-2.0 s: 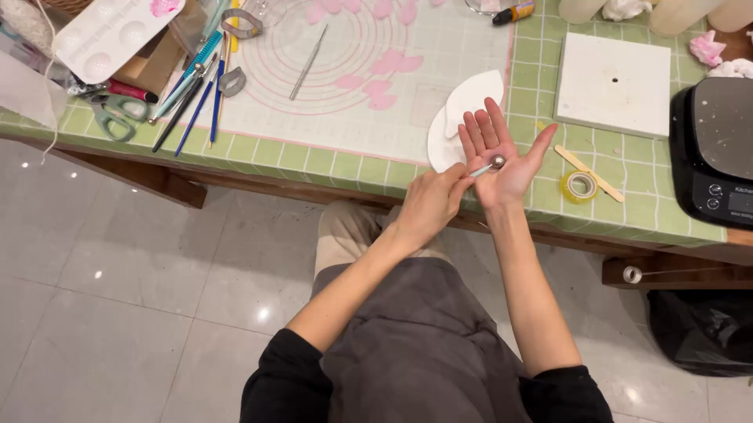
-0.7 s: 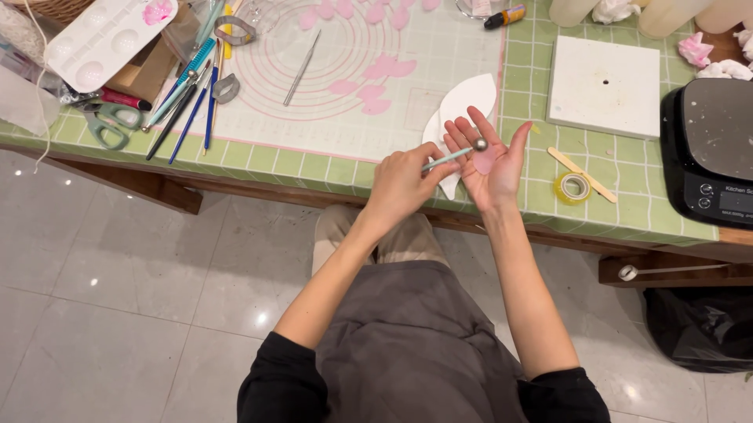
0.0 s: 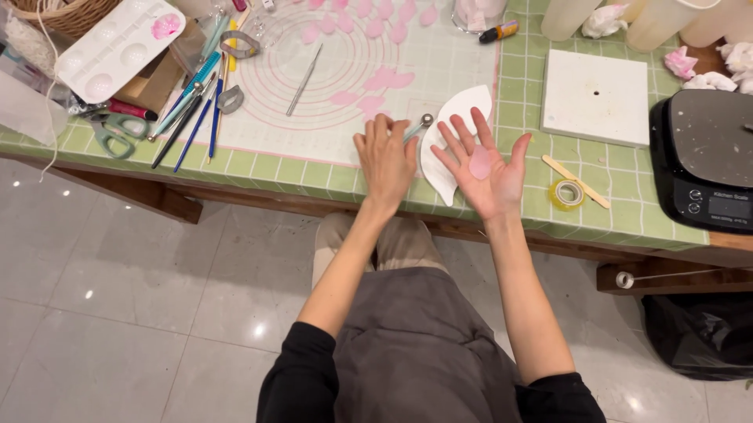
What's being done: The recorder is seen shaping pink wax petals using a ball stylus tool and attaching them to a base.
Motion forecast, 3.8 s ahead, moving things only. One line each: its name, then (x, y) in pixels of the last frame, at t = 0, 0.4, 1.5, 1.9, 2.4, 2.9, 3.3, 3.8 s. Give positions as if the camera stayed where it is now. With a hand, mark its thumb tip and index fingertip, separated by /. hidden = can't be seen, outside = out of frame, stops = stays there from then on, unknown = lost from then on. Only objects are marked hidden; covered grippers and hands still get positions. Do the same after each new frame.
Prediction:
pink wax petal: (480, 163) (472, 172) (455, 184) (452, 181) (446, 185) (452, 170) stops
left hand: (417, 141)/(410, 127) (464, 160)/(462, 154) (444, 182)/(449, 171) (438, 178)/(445, 161) (432, 177)/(436, 170) (440, 163)/(444, 154) (444, 162)/(449, 152) (448, 162)/(452, 154)
right hand: (535, 133)/(473, 112) (528, 135)/(456, 116) (461, 182)/(441, 184) (458, 180)/(440, 178) (454, 188)/(440, 182) (461, 176)/(456, 162) (464, 176)/(459, 166) (467, 171)/(463, 162)

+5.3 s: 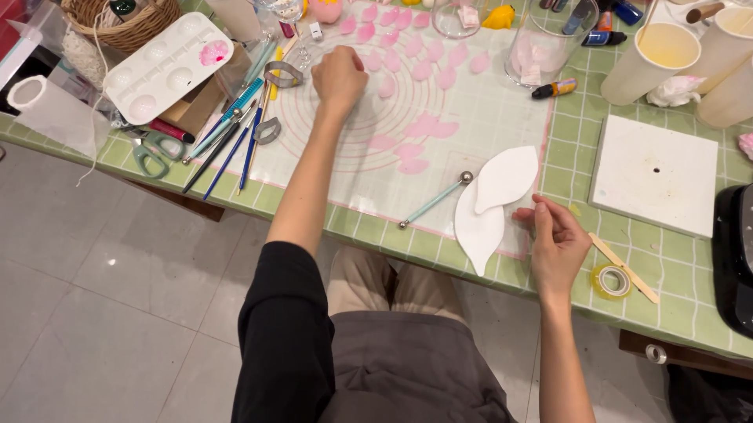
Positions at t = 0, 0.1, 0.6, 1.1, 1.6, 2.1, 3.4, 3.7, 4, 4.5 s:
thin metal needle tool: (341, 120) (341, 120) (344, 119) (346, 117) (347, 120) hidden (335, 130) (336, 178) (353, 189) (354, 194)
left hand: (358, 72)/(357, 71) (348, 80)/(347, 78) (364, 95)/(359, 95) (374, 90)/(384, 82) (385, 100)/(383, 88) (381, 92)/(378, 87) (332, 137)/(324, 138) (337, 189)/(332, 175) (353, 202)/(351, 196) (354, 198)/(354, 197)

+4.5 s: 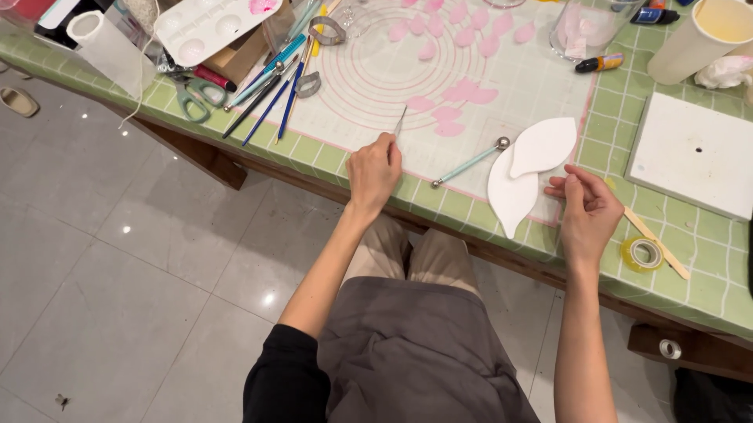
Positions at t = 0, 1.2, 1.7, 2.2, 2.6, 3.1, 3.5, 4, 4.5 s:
teal ball stylus: (469, 163) (469, 163) (469, 163) (469, 163) (469, 163) (475, 156) (467, 158) (451, 134) (451, 134)
pink wax petal: (420, 103) (423, 93) (517, 197) (516, 199) (514, 205) (514, 205) (514, 205) hidden hidden
thin metal needle tool: (393, 140) (355, 108) stops
white leaf-shaped veiner mold half: (544, 146) (544, 146) (544, 146) (546, 138) (547, 139) (578, 137) (519, 167) (518, 173) (523, 177)
left hand: (392, 145)/(392, 144) (427, 89)/(422, 88) (508, 218)/(511, 216) (512, 219)/(511, 214) (481, 173)/(484, 167) (475, 154)/(474, 145) (506, 150)/(503, 130) (505, 159)/(503, 137) (505, 163)/(506, 146)
right hand: (574, 176)/(567, 167) (567, 173)/(560, 162) (572, 168)/(565, 158) (531, 148)/(566, 122) (499, 176)/(535, 141) (612, 144)/(595, 137) (524, 213)/(522, 196) (511, 226)/(513, 208) (517, 229)/(516, 213)

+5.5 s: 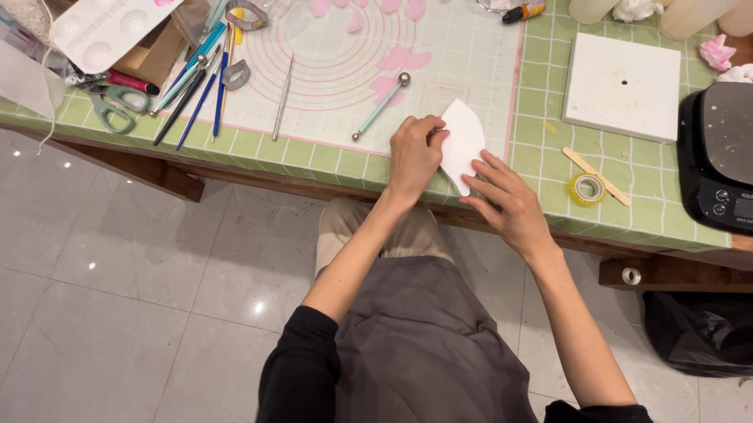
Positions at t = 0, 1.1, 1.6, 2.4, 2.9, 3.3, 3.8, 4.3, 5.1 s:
white leaf-shaped veiner mold half: (462, 143) (453, 139) (453, 138) (455, 137) (458, 134) (457, 132) stops
white leaf-shaped veiner mold half: hidden hidden (463, 168) (457, 164) (459, 154) (458, 154) (457, 152) (457, 143) (455, 140)
left hand: (443, 131)/(442, 123) (456, 191)/(458, 178) (442, 178)/(456, 169) (450, 172)/(449, 163) (450, 174)/(447, 159) (448, 164)/(454, 155) (452, 173)/(454, 145) (449, 156)/(456, 151) (454, 169)/(461, 145)
right hand: (466, 202)/(463, 178) (467, 190)/(465, 170) (467, 180)/(468, 167) (472, 171)/(467, 160) (476, 170)/(470, 158) (467, 176)/(473, 151) (480, 163)/(471, 150) (477, 161)/(471, 145) (477, 161)/(470, 144)

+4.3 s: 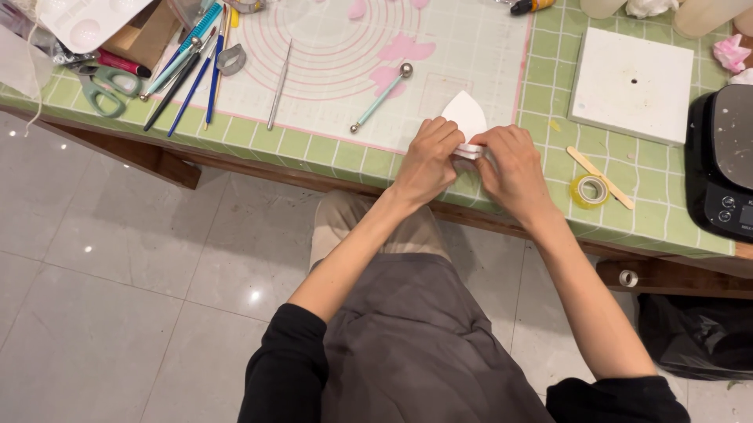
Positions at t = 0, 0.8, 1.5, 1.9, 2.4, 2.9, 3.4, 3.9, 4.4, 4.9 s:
white leaf-shaped veiner mold half: (467, 141) (466, 145) (462, 145) (463, 144) (466, 146) (468, 151) (467, 153) (466, 152) (467, 153) (465, 166)
left hand: (452, 153)/(460, 148) (457, 166)/(465, 142) (465, 164)/(463, 144) (455, 159)/(465, 137) (455, 157)/(461, 145) (450, 161)/(453, 159) (458, 166)/(465, 159) (460, 171)/(459, 162) (475, 175)/(464, 165) (470, 178)/(466, 163)
right hand: (481, 159)/(476, 142) (481, 158)/(475, 141) (476, 160)/(469, 142) (476, 157)/(466, 136) (482, 161)/(469, 142) (481, 167)/(479, 156) (479, 171)/(475, 159) (472, 166)/(473, 157) (519, 154)/(509, 165) (485, 177)/(470, 185)

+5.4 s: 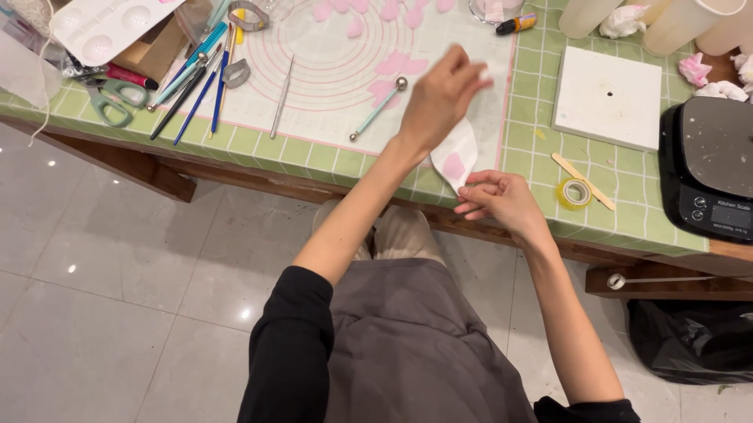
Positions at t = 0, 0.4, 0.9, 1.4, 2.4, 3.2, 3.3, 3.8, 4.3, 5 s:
teal ball stylus: (378, 110) (378, 110) (378, 110) (378, 110) (462, 169) (462, 161) (459, 167) (455, 158) stops
pink wax petal: (453, 166) (450, 167) (450, 141) (491, 160) (487, 155) stops
white leaf-shaped veiner mold half: (461, 103) (477, 106) stops
left hand: (487, 83)/(482, 70) (454, 184)/(455, 161) (438, 133)/(445, 137) (422, 123)/(419, 110) (457, 173)/(448, 172) (454, 162)/(445, 166) (454, 170)/(444, 169) (448, 155)/(434, 173) (450, 165)/(435, 165) (452, 171)/(435, 163)
right hand: (466, 188)/(464, 183) (466, 188)/(462, 181) (522, 149)/(486, 142) (562, 124)/(498, 96) (554, 125)/(481, 107) (553, 126)/(489, 106) (553, 126)/(492, 106) (544, 124)/(486, 112) (534, 122)/(483, 110) (538, 120)/(481, 109)

